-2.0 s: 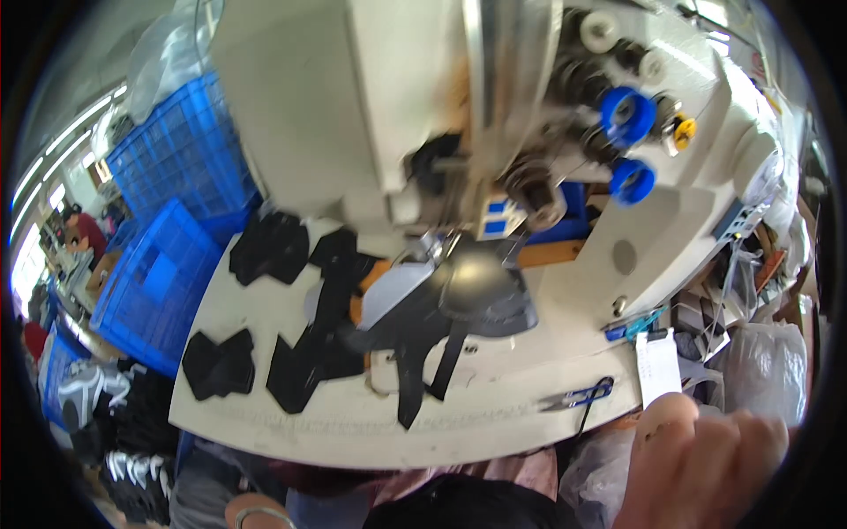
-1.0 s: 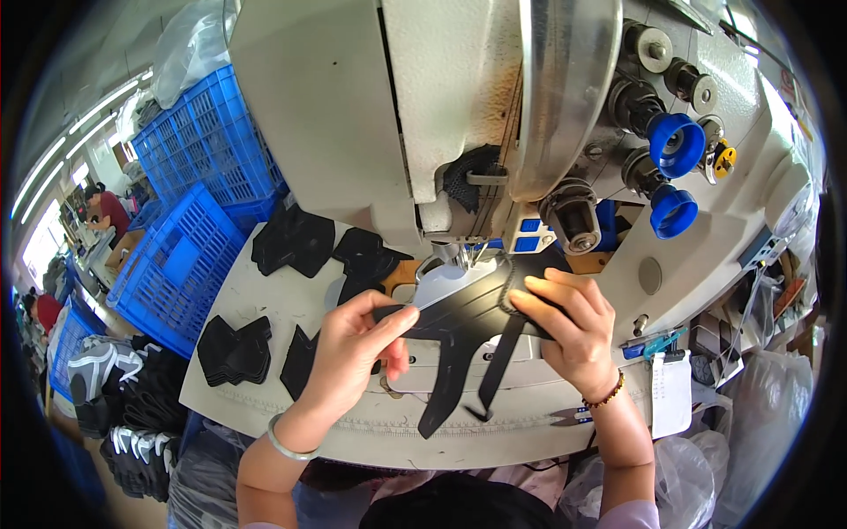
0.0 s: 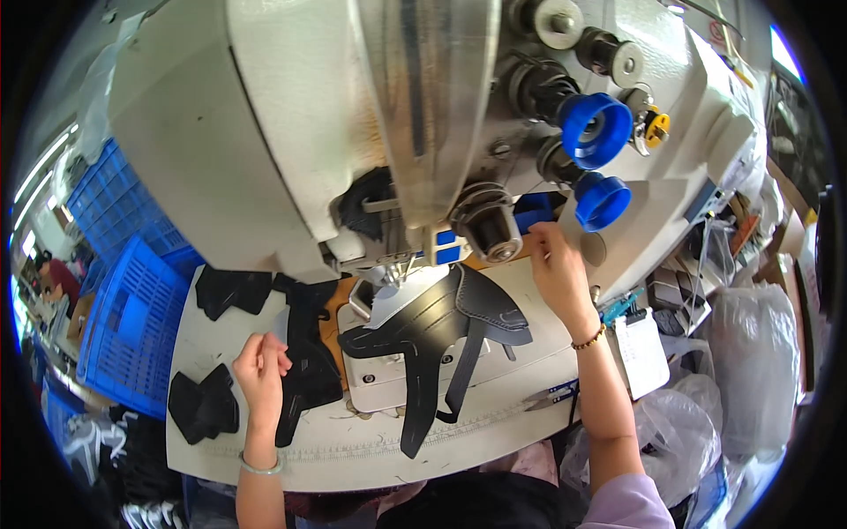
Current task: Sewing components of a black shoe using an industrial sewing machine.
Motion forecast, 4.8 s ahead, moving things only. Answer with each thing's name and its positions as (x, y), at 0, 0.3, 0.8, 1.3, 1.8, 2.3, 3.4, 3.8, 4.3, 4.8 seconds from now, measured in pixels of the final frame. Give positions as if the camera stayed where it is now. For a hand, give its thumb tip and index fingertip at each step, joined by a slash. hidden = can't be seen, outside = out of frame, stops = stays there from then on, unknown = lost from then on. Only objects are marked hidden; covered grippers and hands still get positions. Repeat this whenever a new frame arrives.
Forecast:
black shoe upper with strap and pale lining: (437, 317) (437, 317) (456, 327) (478, 312) (479, 314) (464, 318) (464, 335) (473, 340) stops
black shoe panel with logo: (234, 290) (234, 290) (234, 290) (234, 290) (229, 278) (232, 275) (401, 372) (404, 366) (408, 365) (405, 358)
left hand: (270, 333)/(281, 350) (287, 346)/(291, 359) (271, 336)/(276, 349) (280, 340)/(283, 346) (252, 300)/(241, 291) (240, 294)/(233, 273) (379, 364)/(401, 335) (376, 356)/(409, 326) (393, 358)/(410, 327) (383, 350)/(410, 308)
right hand: (540, 247)/(537, 229) (533, 256)/(530, 250) (491, 346)/(428, 318) (482, 319)/(447, 294) (481, 329)/(427, 310) (487, 342)/(423, 313) (497, 348)/(444, 314) (500, 345)/(447, 316) (502, 347)/(451, 318) (506, 355)/(452, 311)

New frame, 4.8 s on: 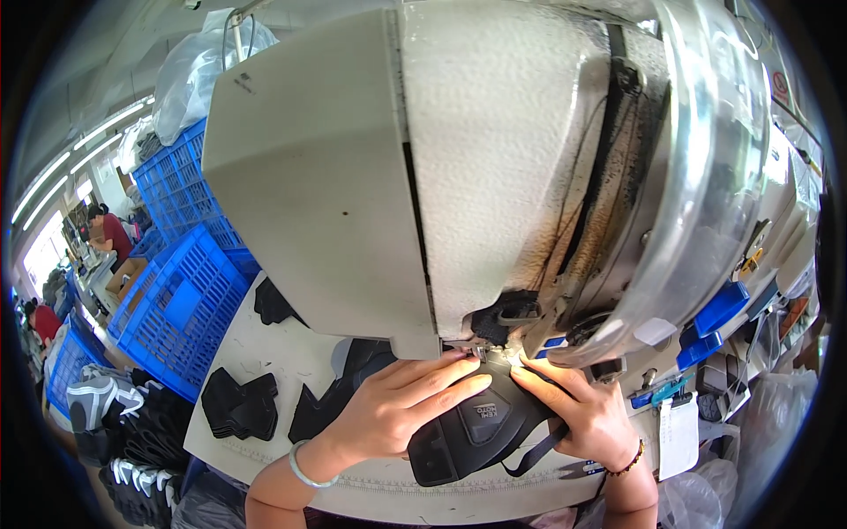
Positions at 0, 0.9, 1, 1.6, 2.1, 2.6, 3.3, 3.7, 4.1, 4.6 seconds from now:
black shoe upper with strap and pale lining: (536, 403) (535, 406) (536, 403) (540, 403) (540, 399) (544, 406) (506, 407) (515, 413) stops
black shoe panel with logo: (470, 421) (469, 420) (471, 418) (475, 420) (474, 412) (475, 420) (465, 392) (461, 392) (468, 384) (451, 373)
left hand: (448, 406)/(485, 374) (446, 403)/(482, 377) (449, 406)/(484, 376) (450, 405)/(484, 376) (451, 405)/(484, 368) (441, 409)/(491, 387) (445, 424)/(478, 384) (461, 402)/(468, 385) (476, 403)/(468, 373) (451, 422)/(478, 398)
right hand: (558, 425)/(520, 380) (556, 428)/(519, 383) (556, 425)/(521, 382) (558, 424)/(518, 380) (555, 422)/(520, 372) (565, 414)/(521, 377) (538, 440)/(524, 389) (502, 485)/(531, 397) (505, 398)/(514, 390) (511, 401)/(500, 349)

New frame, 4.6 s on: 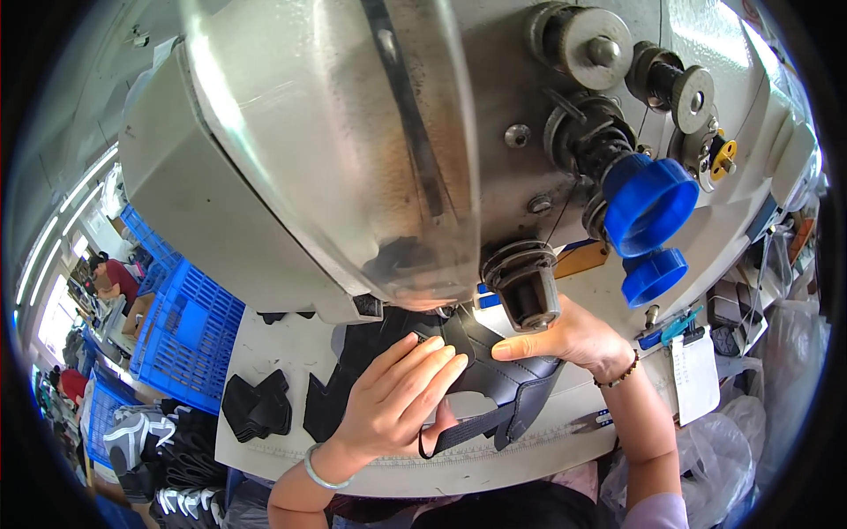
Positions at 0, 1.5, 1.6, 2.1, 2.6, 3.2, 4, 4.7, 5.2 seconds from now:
black shoe upper with strap and pale lining: (496, 370) (490, 368) (490, 363) (482, 352) (477, 340) (483, 335) (473, 328) (470, 318) (467, 337)
black shoe panel with logo: (410, 337) (419, 334) (419, 331) (417, 329) (417, 329) (400, 338) (414, 371) (422, 375) (417, 362)
left hand: (438, 388)/(458, 359) (443, 355)/(453, 346) (438, 354)/(449, 340) (420, 358)/(442, 329) (427, 352)/(443, 326) (443, 362)/(449, 334) (425, 399)/(447, 346) (438, 395)/(445, 343) (418, 377)/(433, 325)
right hand: (492, 359)/(477, 306) (509, 337)/(516, 321) (506, 337)/(511, 321) (486, 381)/(504, 333) (488, 387)/(473, 335) (531, 361)/(486, 330) (531, 324)/(505, 322) (513, 383)/(483, 362) (509, 333)/(469, 323)

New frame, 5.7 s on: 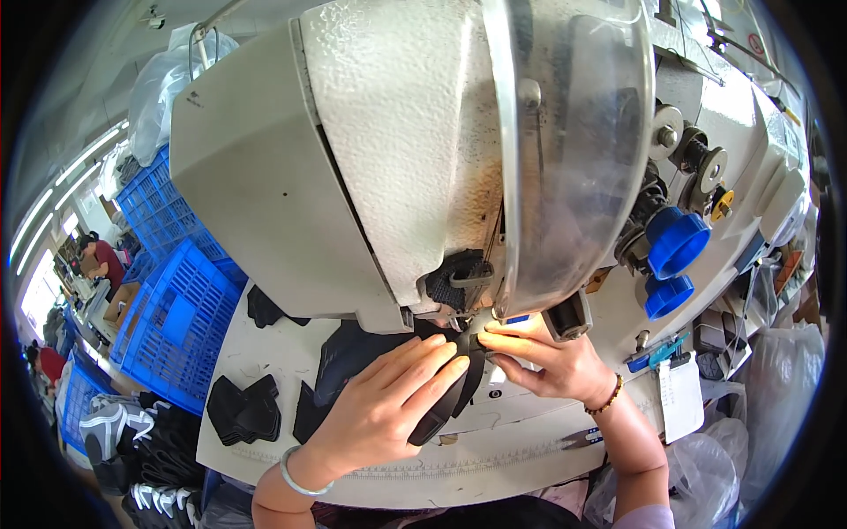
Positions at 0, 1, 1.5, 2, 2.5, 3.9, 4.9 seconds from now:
black shoe panel with logo: (423, 377) (424, 372) (418, 373) (426, 376) (425, 367) (431, 355) (438, 351)
left hand: (421, 409)/(463, 358) (438, 408)/(454, 357) (423, 371)/(440, 341) (428, 410)/(458, 360) (443, 399)/(459, 368) (450, 380)/(462, 373) (450, 374)/(460, 360)
right hand: (504, 352)/(484, 337) (495, 357)/(479, 340) (506, 352)/(480, 340) (509, 360)/(482, 345) (509, 367)/(481, 348) (498, 378)/(478, 362) (489, 369)/(477, 351)

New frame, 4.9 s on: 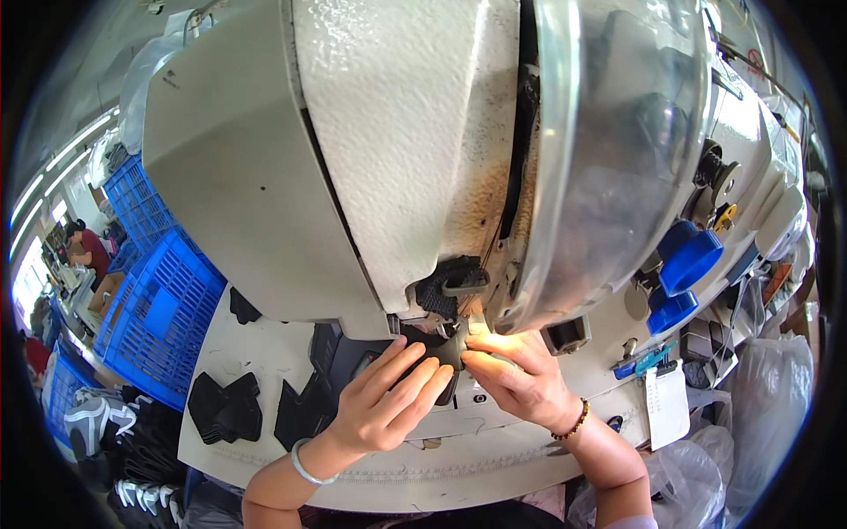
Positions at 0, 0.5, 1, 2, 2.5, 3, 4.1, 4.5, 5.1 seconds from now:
black shoe upper with strap and pale lining: (457, 350) (456, 348) (459, 343) (460, 348) hidden hidden (267, 327) (339, 340) (339, 340)
black shoe panel with logo: (423, 354) (421, 356) (421, 355) (426, 351) (425, 350) (425, 350) (261, 366) (313, 407) (313, 407)
small black notched shoe panel: (225, 407) (225, 407) (225, 407) (225, 407) (225, 407) (225, 407) (225, 407) (225, 407) (190, 413)
left hand: (435, 379)/(446, 365) (434, 373)/(447, 366) (433, 375)/(442, 362) (437, 367)/(445, 350) (441, 369)/(450, 347) (437, 370)/(447, 353) (267, 286)/(276, 277) (322, 368)/(296, 357) (253, 429)/(233, 403)
right hand: (474, 374)/(464, 356) (478, 374)/(461, 361) (484, 375)/(463, 362) (468, 365)/(461, 346) (520, 293)/(525, 284) (496, 288)/(498, 277) (536, 331)/(538, 302) (508, 278)/(496, 265) (510, 261)/(498, 249)

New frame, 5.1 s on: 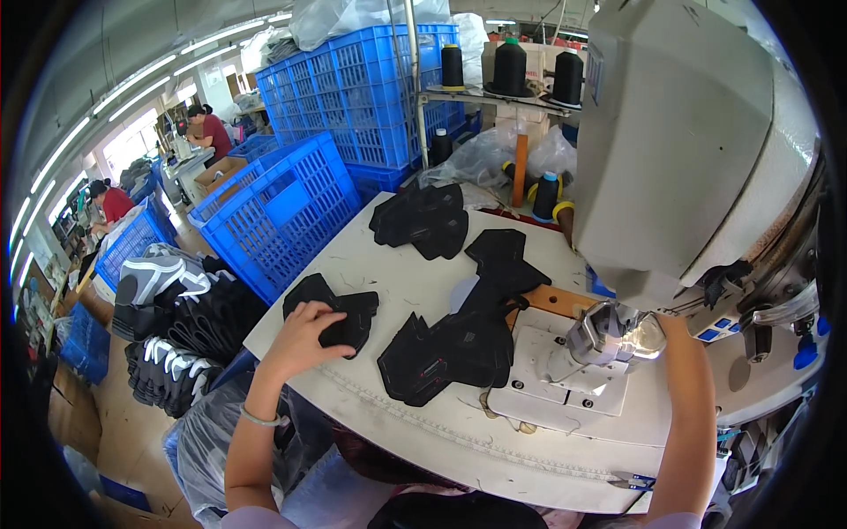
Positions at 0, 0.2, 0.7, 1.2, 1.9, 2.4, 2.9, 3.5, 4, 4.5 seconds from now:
small black notched shoe panel: (332, 312) (328, 315) (339, 317) (363, 317) (721, 344) (710, 349) (719, 351) (703, 351) (692, 350) (673, 341)
curved black and gray shoe piece: hidden hidden hidden (625, 413) (633, 448) (585, 414) (590, 402) stops
left hand: (349, 347)/(339, 314) (355, 355)/(346, 321) (346, 323)/(346, 308) (349, 321)/(342, 315) (524, 349)/(574, 332) (557, 364)/(611, 358) (555, 368)/(606, 353) (565, 371)/(603, 355) (569, 369)/(611, 354) (565, 358)/(610, 345)
right hand: (652, 290)/(647, 274) (651, 274)/(647, 259) (684, 297)/(683, 278) (646, 406)/(645, 397) (649, 418)/(660, 396) (606, 404)/(618, 360) (610, 390)/(615, 369) (607, 391)/(616, 371) (610, 391)/(615, 373) (616, 383)/(612, 364)

